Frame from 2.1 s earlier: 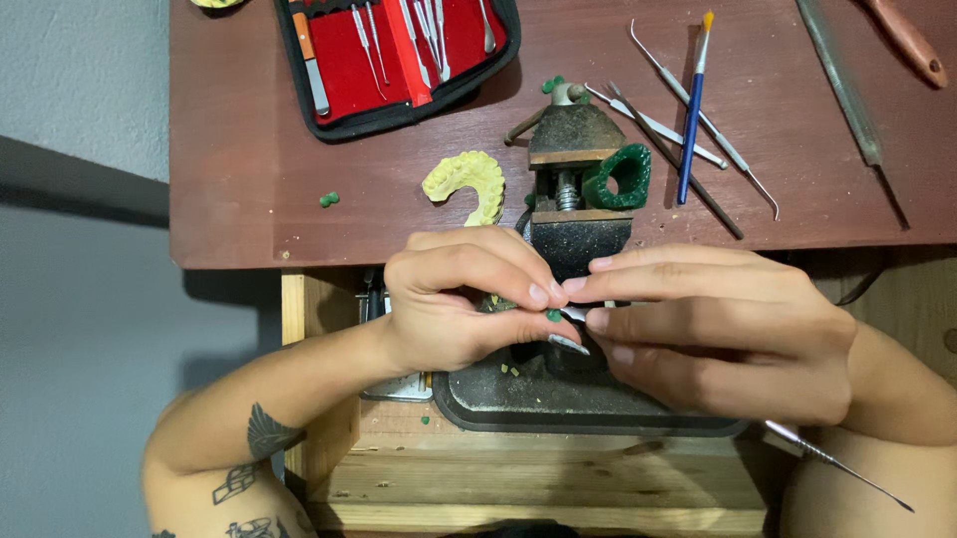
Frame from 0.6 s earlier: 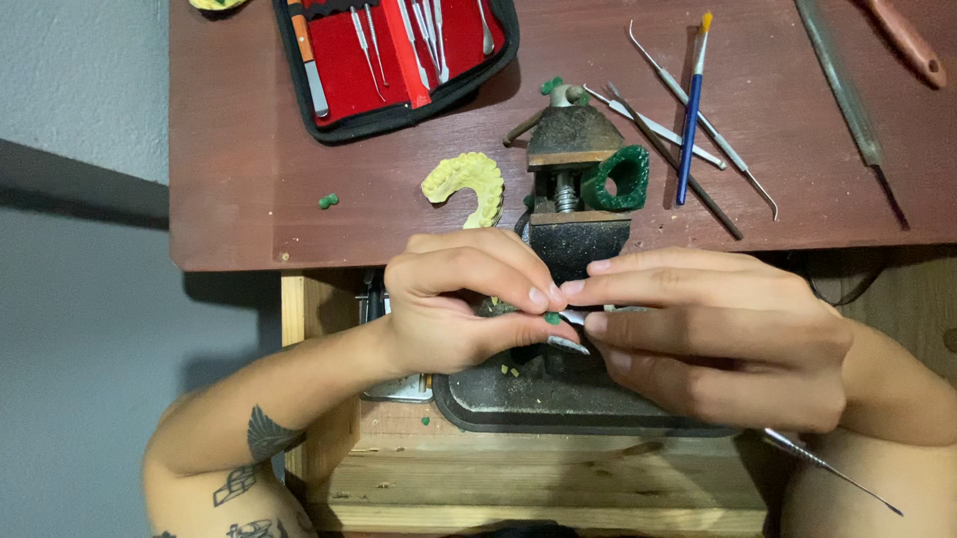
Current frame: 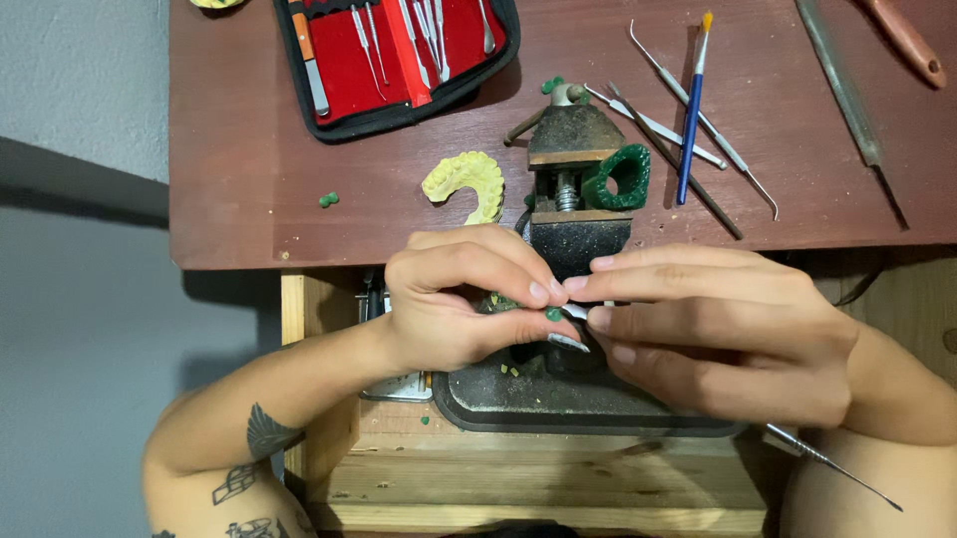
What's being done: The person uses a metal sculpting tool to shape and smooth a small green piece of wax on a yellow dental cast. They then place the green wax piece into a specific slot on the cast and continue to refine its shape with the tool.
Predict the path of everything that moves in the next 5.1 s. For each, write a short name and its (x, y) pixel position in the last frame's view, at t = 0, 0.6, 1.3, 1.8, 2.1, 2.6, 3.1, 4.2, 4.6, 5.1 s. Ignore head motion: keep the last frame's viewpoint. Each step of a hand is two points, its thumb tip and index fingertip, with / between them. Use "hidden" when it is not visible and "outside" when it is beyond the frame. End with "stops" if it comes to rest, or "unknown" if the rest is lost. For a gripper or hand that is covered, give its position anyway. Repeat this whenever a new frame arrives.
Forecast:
metal sculpting tool: (730, 407) (760, 392) (768, 373) (772, 362) (783, 350) (782, 333) (784, 343) (760, 378) (761, 380) (770, 398)
left hand: (566, 335)/(541, 299) (562, 329)/(544, 302) (564, 333)/(558, 321) (565, 334)/(560, 325) (562, 336)/(560, 325) (564, 336)/(554, 321) (569, 343)/(549, 323) (568, 334)/(546, 308) (567, 333)/(548, 320) (560, 336)/(551, 315)
right hand: (615, 371)/(613, 355) (604, 363)/(630, 364) (610, 341)/(635, 352) (618, 349)/(638, 346) (620, 349)/(654, 349) (629, 337)/(660, 336) (630, 336)/(662, 338) (617, 351)/(635, 354) (613, 350)/(635, 356) (611, 357)/(631, 369)

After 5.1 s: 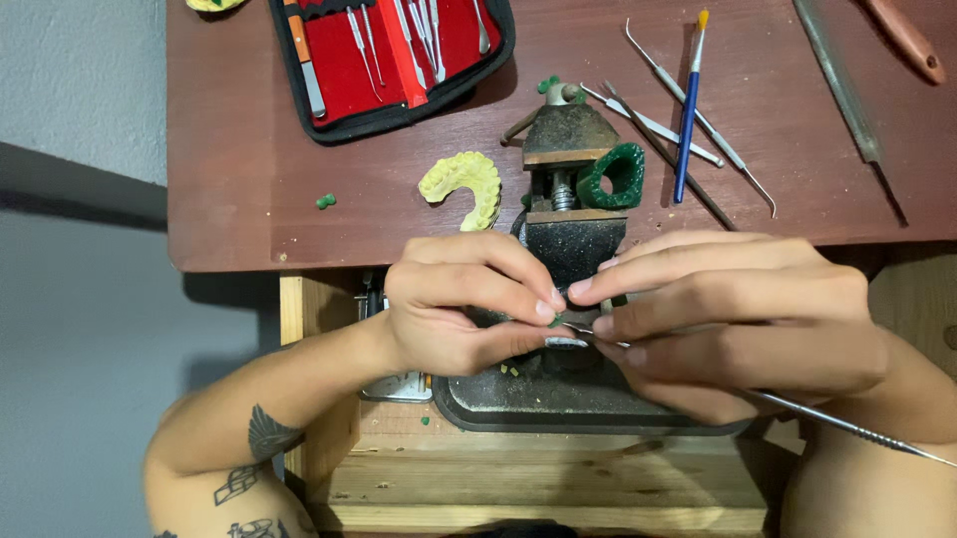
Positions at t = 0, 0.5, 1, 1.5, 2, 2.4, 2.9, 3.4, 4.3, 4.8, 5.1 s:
metal sculpting tool: (763, 395) (758, 412) (741, 415) (742, 411) (743, 407) (743, 406) (760, 389) (714, 381) (727, 385) (846, 413) (955, 355)
small green wax piece: (558, 320) (550, 321) (551, 321) (550, 323) (549, 321) (550, 319) (554, 319) (560, 322) (574, 363) (640, 411) (727, 354)
left hand: (555, 334)/(546, 313) (561, 336)/(546, 305) (559, 335)/(546, 312) (558, 333)/(545, 310) (558, 333)/(545, 310) (560, 330)/(546, 307) (555, 333)/(545, 311) (554, 334)/(550, 313) (563, 372)/(559, 349) (561, 416)/(559, 378) (451, 207)/(437, 139)
right hand: (605, 355)/(624, 367) (606, 359)/(630, 366) (622, 382)/(597, 349) (622, 378)/(596, 338) (618, 377)/(595, 339) (616, 374)/(598, 343) (632, 366)/(636, 334) (608, 357)/(599, 325) (615, 380)/(612, 365) (660, 432)/(705, 407) (732, 376)/(805, 350)

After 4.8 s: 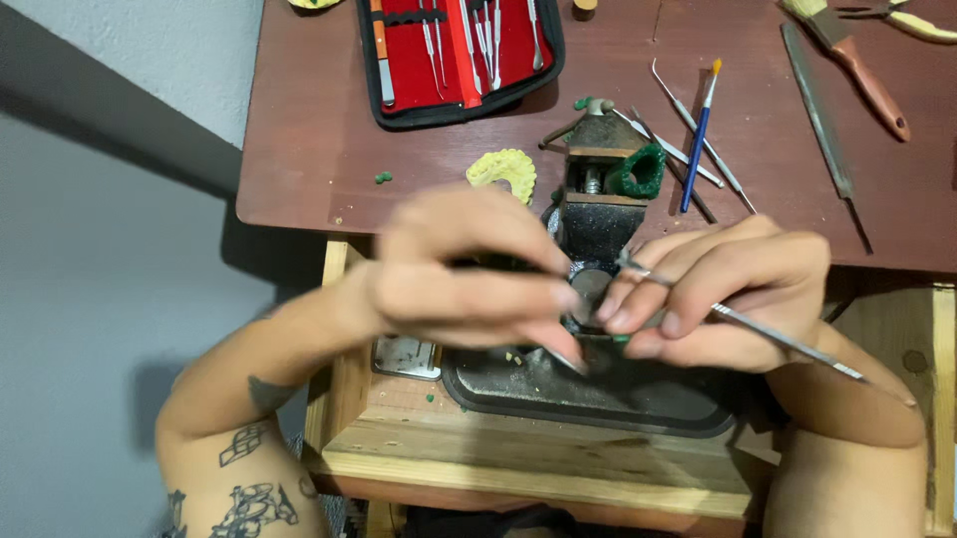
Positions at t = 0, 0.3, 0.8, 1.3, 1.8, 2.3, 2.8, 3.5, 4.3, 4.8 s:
metal sculpting tool: (758, 327) (823, 284) (783, 327) (707, 381) (755, 408) (724, 407) (768, 419) (713, 403) (715, 427) (732, 424)
small green wax piece: (621, 339) (682, 297) (655, 285) (621, 327) (625, 351) (611, 343) (647, 382) (629, 382) (609, 382) (617, 372)
yellow dental cast: (505, 169) (494, 183) (486, 211) (599, 309) (597, 334) (590, 342) (582, 352) (581, 339) (579, 363) (582, 358)
left hand: (564, 327)/(564, 291) (475, 206)/(468, 152) (466, 216)/(465, 202) (562, 364)/(579, 355) (577, 386)/(574, 381) (569, 383)/(570, 380) (535, 385)/(529, 393) (539, 370)/(523, 365) (538, 347)/(520, 347) (527, 346)/(520, 356)
right hand: (635, 354)/(666, 332) (687, 314)/(734, 290) (658, 311)/(698, 304) (650, 365)/(655, 371) (659, 392)/(669, 375) (656, 379)/(660, 371) (663, 413)/(698, 417) (624, 372)/(665, 393) (645, 413)/(641, 414) (621, 391)/(658, 398)

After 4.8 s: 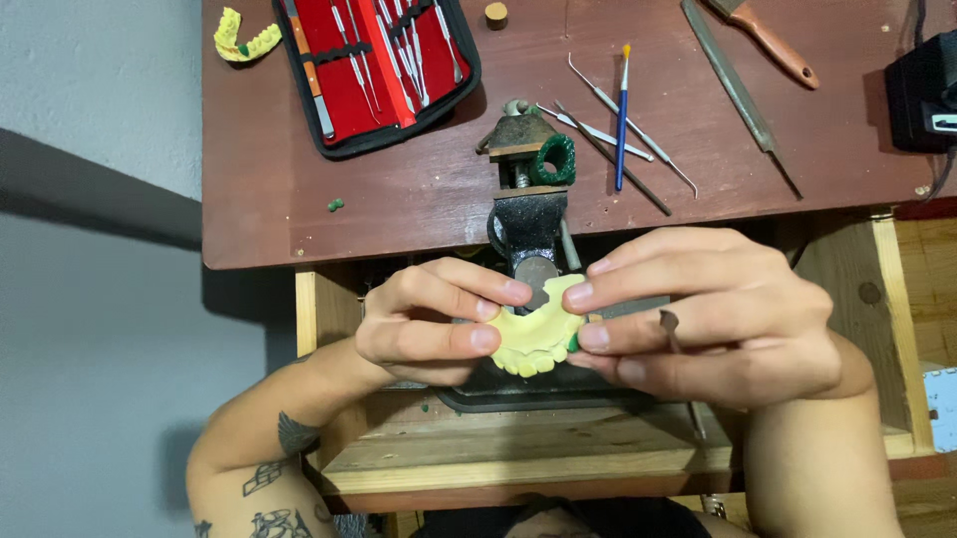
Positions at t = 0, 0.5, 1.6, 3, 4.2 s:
metal sculpting tool: (685, 380) (693, 377) (684, 377) (690, 346) (739, 330)
small green wax piece: (574, 342) (575, 341) (548, 344) (559, 351) (570, 321)
yellow dental cast: (535, 332) (540, 329) (544, 330) (536, 337) (514, 316)
left hand: (493, 328)/(483, 337) (507, 336)/(501, 319) (528, 320)/(530, 297) (508, 367)/(514, 365) (531, 325)/(530, 362)
right hand: (581, 360)/(614, 363) (574, 367)/(623, 364) (561, 368)/(605, 337) (575, 360)/(659, 339) (580, 324)/(706, 293)

